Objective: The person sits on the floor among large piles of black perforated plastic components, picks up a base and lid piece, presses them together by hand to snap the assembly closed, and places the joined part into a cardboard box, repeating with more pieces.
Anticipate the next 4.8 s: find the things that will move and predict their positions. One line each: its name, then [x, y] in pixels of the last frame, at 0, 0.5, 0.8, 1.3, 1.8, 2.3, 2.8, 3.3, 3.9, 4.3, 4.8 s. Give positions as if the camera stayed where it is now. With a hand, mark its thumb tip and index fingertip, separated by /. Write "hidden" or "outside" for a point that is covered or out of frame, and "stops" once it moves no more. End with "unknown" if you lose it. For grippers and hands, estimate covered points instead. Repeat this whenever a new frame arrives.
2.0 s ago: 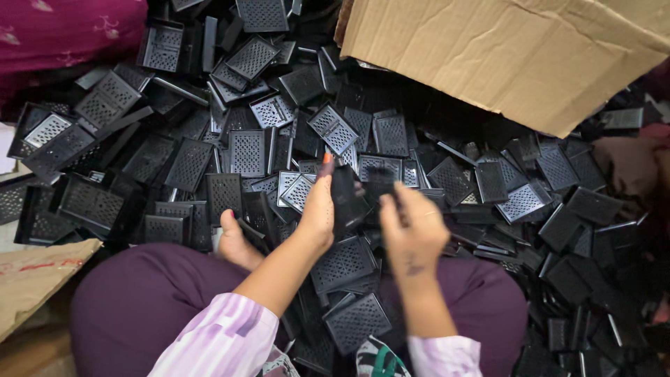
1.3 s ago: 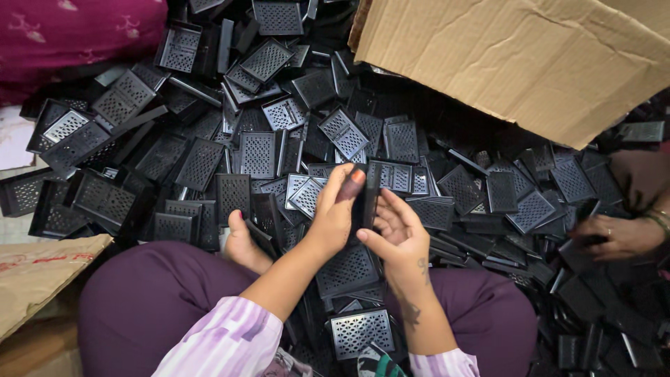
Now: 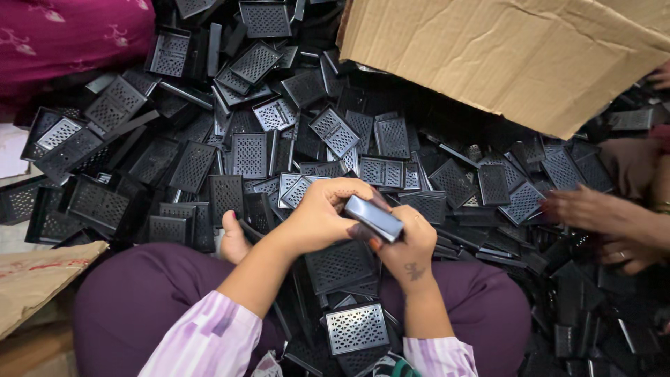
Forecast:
black perforated plastic base: [371, 221] [365, 223] [359, 226] [585, 21] hidden hidden hidden hidden hidden hidden hidden
black perforated plastic lid: [376, 215] [372, 220] [367, 224] [595, 19] hidden hidden hidden hidden hidden hidden hidden
black perforated plastic base: hidden hidden hidden [306, 188] [318, 193] [323, 179] [300, 168] [304, 147] [322, 163] [318, 162] [332, 177]
black perforated plastic lid: hidden hidden hidden hidden [378, 222] [374, 225] [325, 181] [352, 168] [349, 165] [343, 170] [346, 187]
left hand: [367, 233]/[373, 204] [348, 223]/[366, 205] [343, 225]/[357, 210] [338, 238]/[331, 180] [332, 245]/[335, 208] [336, 195]/[308, 148] [319, 186]/[292, 144] [316, 169]/[293, 133] [335, 184]/[313, 136] [327, 180]/[307, 136] [319, 175]/[314, 146]
right hand: [362, 225]/[387, 216] [356, 231]/[388, 229] [352, 233]/[376, 226] [578, 73]/[604, 16] [580, 22]/outside [383, 200]/[382, 181] [333, 220]/[333, 183] [352, 202]/[365, 157] [354, 204]/[358, 167] [355, 206]/[357, 173] [338, 230]/[352, 179]

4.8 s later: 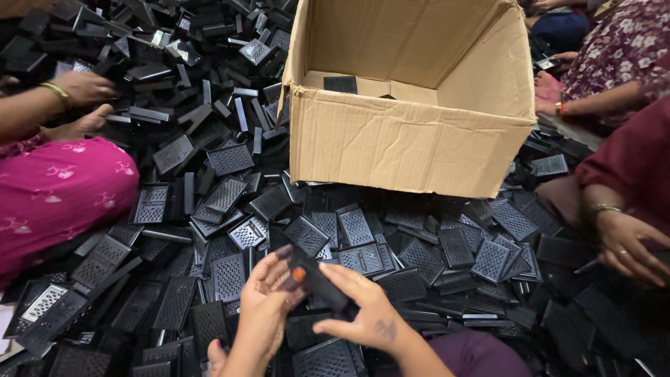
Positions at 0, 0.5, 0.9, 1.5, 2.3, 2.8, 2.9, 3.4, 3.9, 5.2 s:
black perforated plastic base: [309, 276] [301, 318] [372, 253] hidden hidden hidden hidden hidden hidden hidden
black perforated plastic lid: [322, 283] [307, 312] [377, 251] hidden hidden hidden hidden hidden hidden hidden
black perforated plastic base: hidden hidden hidden hidden [315, 288] [310, 271] [305, 275] [287, 278] [301, 272] [332, 294]
black perforated plastic lid: hidden hidden hidden hidden [368, 269] [349, 260] [333, 270] [311, 285] [310, 269] [336, 292]
left hand: [296, 278]/[288, 251] [272, 266]/[279, 297] [308, 283]/[293, 260] [319, 321]/[304, 296] [323, 314]/[319, 294] [299, 285]/[299, 254] [302, 279]/[287, 265] [285, 267]/[292, 265] [313, 278]/[306, 253] [323, 316]/[329, 268]
right hand: [323, 329]/[325, 275] [302, 353]/[321, 336] [376, 261]/[376, 237] [379, 235]/[387, 216] [359, 293]/[371, 248] [350, 261]/[359, 246] [338, 276]/[344, 256] [326, 297]/[323, 270] [318, 312]/[317, 275] [331, 311]/[345, 316]

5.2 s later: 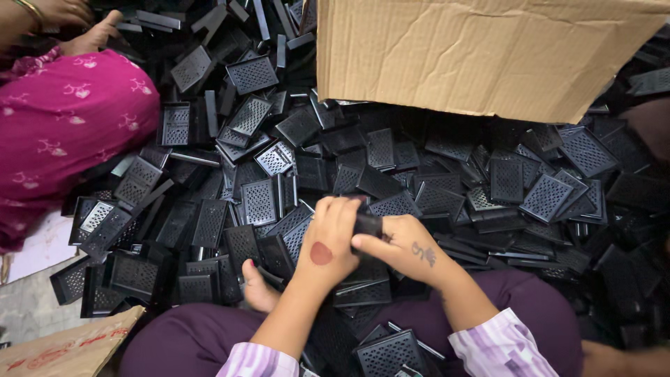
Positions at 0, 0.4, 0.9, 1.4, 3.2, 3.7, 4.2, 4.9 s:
black perforated plastic base: [362, 225] [373, 233] outside hidden hidden hidden hidden hidden
black perforated plastic lid: [367, 223] [378, 231] outside hidden hidden hidden hidden hidden
black perforated plastic base: hidden hidden hidden hidden [349, 187] [331, 222] [335, 217] [350, 229]
left hand: [352, 246]/[360, 199] [369, 250]/[361, 212] [365, 257]/[354, 230] [356, 261]/[360, 228] [333, 211]/[321, 171] [327, 209]/[323, 190] [347, 214]/[334, 209] [361, 211]/[345, 206]
right hand: [361, 241]/[375, 247] [370, 245]/[380, 243] outside [315, 212]/[303, 163] outside [390, 246]/[395, 208] [385, 274]/[386, 216] [429, 201]/[440, 178]

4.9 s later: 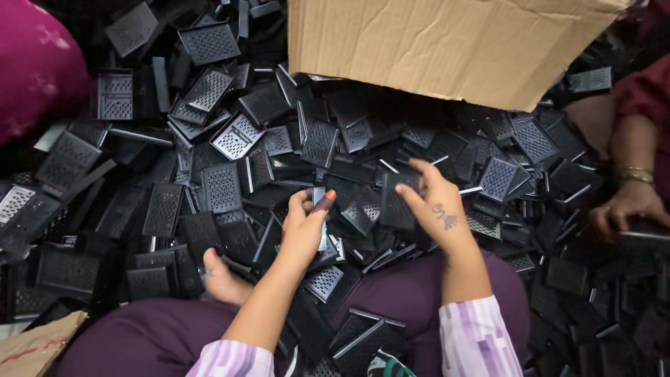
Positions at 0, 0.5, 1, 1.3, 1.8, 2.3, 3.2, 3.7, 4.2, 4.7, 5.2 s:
black perforated plastic base: [319, 215] [292, 221] [314, 230] [328, 222] [339, 216] [338, 228] hidden hidden hidden hidden hidden
black perforated plastic lid: [399, 201] [306, 218] [326, 230] [338, 223] [346, 216] [344, 226] hidden hidden hidden hidden hidden
black perforated plastic lid: hidden hidden hidden hidden hidden hidden [339, 191] [328, 189] [310, 189] [302, 194] [299, 190]
black perforated plastic base: hidden hidden hidden hidden hidden hidden hidden hidden [356, 170] [335, 196] [328, 195]
left hand: [331, 196]/[314, 192] [275, 188]/[293, 188] [308, 196]/[320, 189] [318, 207]/[331, 192] [350, 233]/[345, 207] [307, 188]/[309, 211] [342, 186]/[340, 192] [341, 182]/[336, 182] [323, 185]/[297, 164] [309, 178]/[296, 172] [306, 184]/[311, 169]
right hand: [398, 187]/[409, 164] [306, 276]/[305, 214] [330, 273]/[329, 197] [328, 265]/[340, 185] [341, 262]/[344, 191] [327, 247]/[331, 230] outside [350, 150]/[371, 109] [361, 188]/[367, 160] [336, 212]/[336, 177] [331, 221]/[328, 180]

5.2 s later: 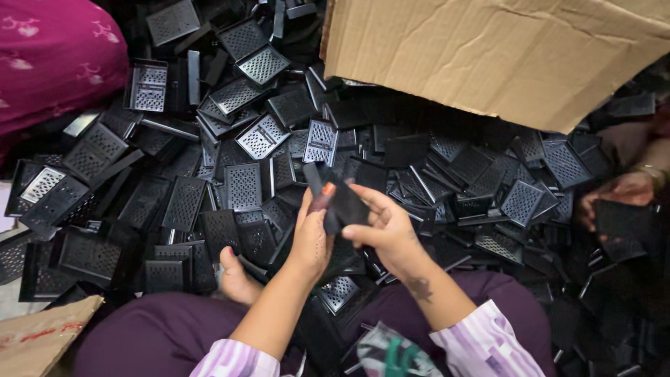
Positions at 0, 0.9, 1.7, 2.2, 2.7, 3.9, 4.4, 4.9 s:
black perforated plastic lid: [319, 197] [347, 206] [343, 205] [339, 200] [331, 192] [331, 192] [332, 184] [337, 187]
black plastic case: hidden hidden hidden hidden hidden hidden [399, 217] outside
left hand: [327, 192]/[333, 176] [377, 234]/[349, 186] [361, 220]/[346, 176] [367, 202]/[347, 175] [344, 194]/[331, 181] [336, 188]/[334, 190] [338, 183]/[332, 186] [346, 182]/[341, 186]
right hand: [350, 232]/[350, 189] [360, 247]/[355, 194] [354, 244]/[360, 193] [349, 240]/[353, 201] [343, 239]/[358, 192] unknown

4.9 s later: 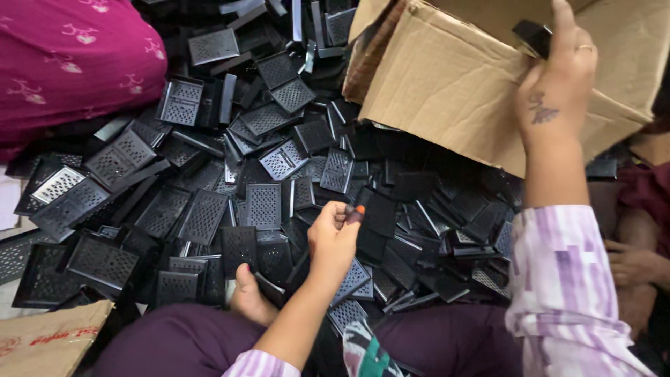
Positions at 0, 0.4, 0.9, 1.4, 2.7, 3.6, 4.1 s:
black perforated plastic lid: [351, 215] [359, 221] [363, 220] [387, 223] [333, 228] [345, 220] [329, 212]
small black perforated plastic piece: hidden [367, 123] [365, 182] hidden hidden hidden hidden
black perforated plastic base: hidden hidden [399, 209] [409, 215] [341, 230] [366, 216] [383, 211]
left hand: [361, 211]/[354, 214] [372, 217]/[364, 223] [373, 216]/[364, 219] [413, 244]/[379, 202] [319, 209]/[327, 205] [373, 241]/[365, 213] [363, 224]/[348, 200]
right hand: [549, 68]/[567, 2] [386, 142]/[382, 124] [403, 224]/[394, 194] [428, 221]/[427, 208] [364, 231]/[374, 201] [383, 246]/[378, 201] [378, 245]/[385, 200]

